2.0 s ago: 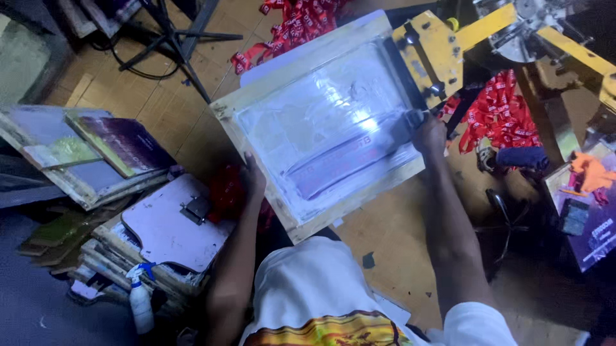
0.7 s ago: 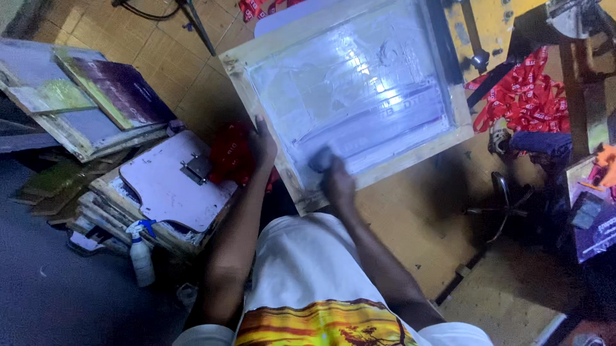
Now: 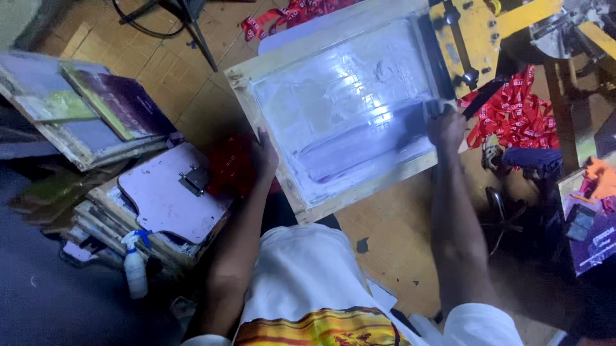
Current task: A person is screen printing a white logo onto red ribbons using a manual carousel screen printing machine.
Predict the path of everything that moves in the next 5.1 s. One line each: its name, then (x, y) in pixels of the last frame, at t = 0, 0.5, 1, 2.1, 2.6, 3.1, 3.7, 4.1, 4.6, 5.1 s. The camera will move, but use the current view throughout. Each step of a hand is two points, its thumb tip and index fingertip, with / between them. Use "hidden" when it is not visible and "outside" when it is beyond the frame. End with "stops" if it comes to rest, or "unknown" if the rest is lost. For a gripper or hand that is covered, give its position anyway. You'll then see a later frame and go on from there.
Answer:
wooden screen printing frame: (345, 106) (348, 103) (348, 104) (374, 99) (438, 118) (507, 61) stops
small dark squeegee: (433, 113) (299, 168) (410, 104) (498, 62) (498, 62) (498, 62) hidden hidden hidden hidden
red satin ribbon with white logos: hidden hidden hidden hidden (340, 158) (323, 165) (377, 139) (390, 138) (446, 166) (352, 160)
left hand: (262, 126)/(266, 140) (262, 125)/(263, 134) (261, 123)/(260, 131) (284, 195)/(288, 193) (300, 177)/(306, 180) (309, 181)/(312, 180) (313, 174)/(309, 174) (315, 173)/(315, 176) (309, 180)/(309, 181) (204, 223)/(204, 220)
right hand: (432, 116)/(442, 110) (306, 180)/(313, 165) (401, 110)/(404, 106) (334, 270)/(325, 270) (421, 291)/(422, 285) (397, 236)/(395, 227) (460, 103)/(452, 104) (474, 107)/(475, 118) (584, 141)/(579, 121) (490, 109)/(483, 111)

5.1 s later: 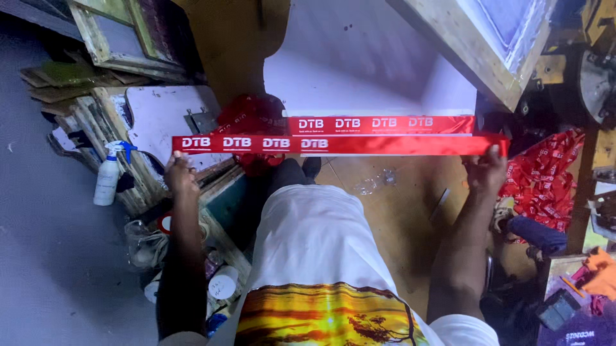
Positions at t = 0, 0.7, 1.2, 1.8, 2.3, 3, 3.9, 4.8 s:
red satin ribbon with white logos: (339, 145) (314, 142) (311, 140) (306, 145) (310, 146) (384, 143) (372, 133) (375, 138)
left hand: (177, 151)/(180, 149) (143, 147)/(145, 153) (139, 146)/(138, 149) (148, 151)/(147, 155) (150, 156)/(160, 160) (304, 157)/(301, 140) (310, 192)/(321, 173) (273, 124)/(287, 143)
right hand: (496, 145)/(489, 147) (468, 139)/(470, 140) (468, 137)/(470, 143) (465, 141)/(471, 152) (466, 140)/(473, 152) (348, 166)/(356, 149) (448, 137)/(451, 128) (482, 121)/(462, 122)

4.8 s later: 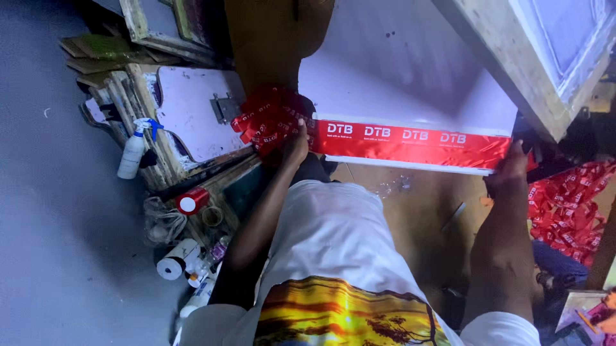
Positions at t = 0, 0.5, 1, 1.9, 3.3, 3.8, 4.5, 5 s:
red satin ribbon with white logos: (409, 136) (408, 136) (408, 137) (393, 151) (338, 133) (338, 134) (411, 140) (401, 138)
left hand: (300, 119)/(310, 139) (296, 121)/(304, 125) (318, 133)/(315, 137) (236, 130)/(232, 129) (170, 120)/(167, 124) (168, 119)/(168, 123) (351, 163)/(356, 141) (310, 153)/(302, 131)
right hand: (519, 142)/(496, 140) (512, 143)/(495, 138) (518, 164)/(518, 159) (568, 179)/(566, 178) (509, 148)/(510, 156) (507, 148)/(510, 157) (358, 162)/(363, 148) (465, 149)/(477, 146)

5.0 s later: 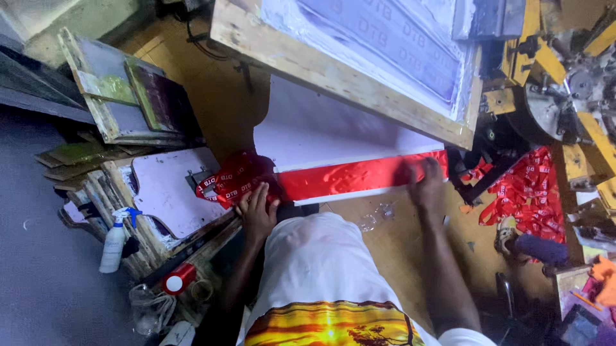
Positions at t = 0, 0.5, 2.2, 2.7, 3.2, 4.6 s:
wooden screen printing frame: (361, 48) (373, 32) (333, 140) (328, 130) stops
small dark squeegee: (491, 19) (491, 19) (421, 150) (378, 162) (263, 169) (396, 151)
red satin ribbon with white logos: (356, 170) (339, 170) stops
left hand: (278, 201)/(267, 184) (298, 194)/(301, 188) (255, 140)/(251, 147) (251, 134)/(259, 150) stops
right hand: (410, 166)/(419, 161) (381, 118)/(392, 110) (411, 157)/(422, 152) (387, 178)/(396, 168) (285, 189)/(287, 175) (407, 165)/(413, 160)

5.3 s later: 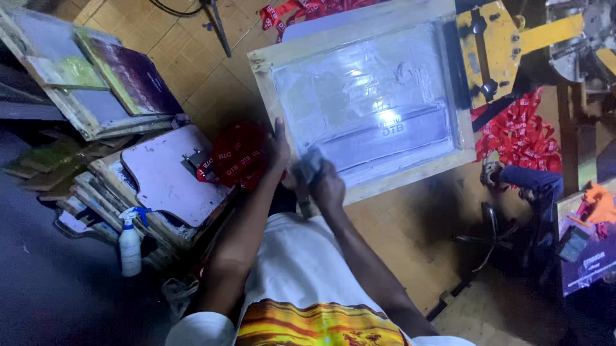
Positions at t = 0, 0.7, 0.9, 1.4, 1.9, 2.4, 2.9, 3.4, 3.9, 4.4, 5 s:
wooden screen printing frame: (361, 101) (365, 108) (364, 106) (390, 111) (479, 128) (481, 79) stops
small dark squeegee: (311, 163) (453, 76) (443, 77) outside stops
red satin ribbon with white logos: hidden hidden hidden hidden (352, 158) (352, 155) (308, 162) (396, 139) (423, 144) (397, 153) (347, 157)
left hand: (278, 117)/(277, 133) (289, 159)/(290, 147) (295, 182)/(296, 170) (308, 194)/(308, 208) (308, 174)/(316, 183) (323, 179)/(322, 180) (316, 169)/(314, 165) (322, 166)/(317, 164) (345, 166)/(343, 169) (232, 185)/(230, 185) (187, 203)/(184, 209)
right hand: (315, 177)/(324, 160) (449, 81)/(460, 74) (442, 76)/(454, 69) (355, 235)/(348, 213) (432, 289)/(438, 284) (444, 249)/(449, 249) (461, 132)/(468, 132) (480, 111)/(476, 114) (503, 141)/(507, 146) (537, 123)/(533, 120) (470, 118)/(472, 120)

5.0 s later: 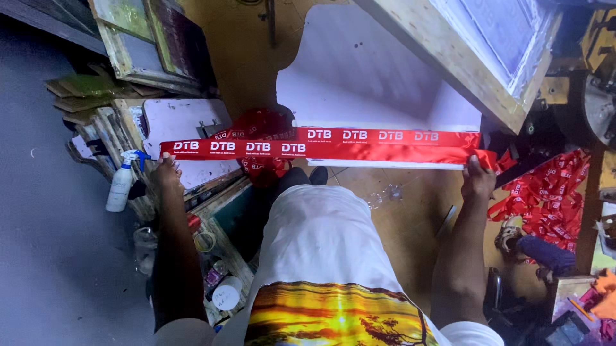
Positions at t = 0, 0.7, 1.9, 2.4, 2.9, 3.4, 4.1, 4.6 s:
red satin ribbon with white logos: (327, 151) (321, 151) (381, 154) (380, 153) (385, 156) stops
red satin ribbon with white logos: (387, 136) (387, 136) (387, 136) (387, 136) (381, 136) (391, 140) (380, 156) (328, 142)
left hand: (165, 149)/(162, 155) (149, 155)/(157, 152) (315, 166)/(309, 153) (280, 144)/(282, 148) (282, 127)/(284, 139) (293, 145)/(292, 148) (234, 145)/(231, 147) (160, 145)/(167, 144)
right hand: (474, 154)/(476, 156) (474, 156)/(478, 166) (343, 180)/(343, 162) (476, 150)/(475, 152) (475, 137)/(454, 138) (496, 154)/(500, 162) (542, 180)/(540, 175) (486, 145)/(487, 146)

